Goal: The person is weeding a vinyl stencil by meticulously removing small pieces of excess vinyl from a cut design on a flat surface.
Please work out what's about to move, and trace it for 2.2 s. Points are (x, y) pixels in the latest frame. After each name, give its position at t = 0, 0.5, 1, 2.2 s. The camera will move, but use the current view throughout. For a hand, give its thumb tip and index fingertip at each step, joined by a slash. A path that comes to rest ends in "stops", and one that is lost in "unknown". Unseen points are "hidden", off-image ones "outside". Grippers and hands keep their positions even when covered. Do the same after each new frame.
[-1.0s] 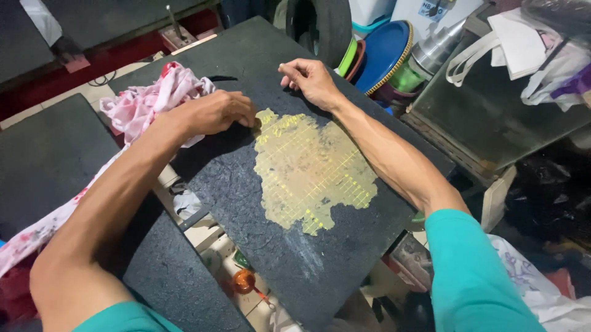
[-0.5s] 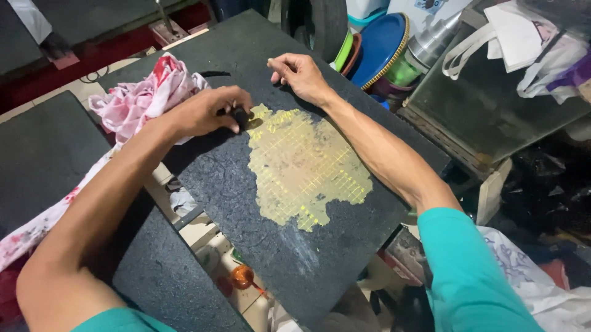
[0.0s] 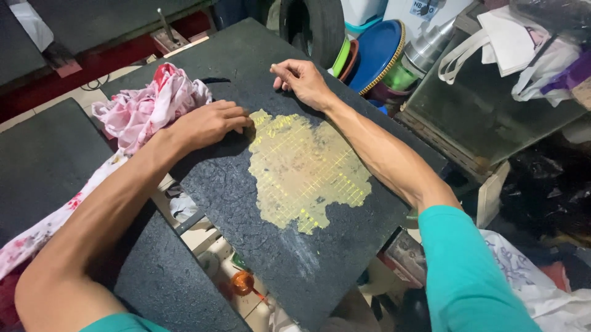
small yellowish vinyl scrap: (250, 131) (252, 126) (249, 131) (236, 108)
left hand: (239, 126)/(252, 127) (241, 128)/(255, 115) (244, 128)/(248, 124) (221, 99)/(237, 89)
right hand: (273, 68)/(270, 77) (271, 69)/(269, 79) (271, 69)/(270, 80) (261, 120)/(268, 105)

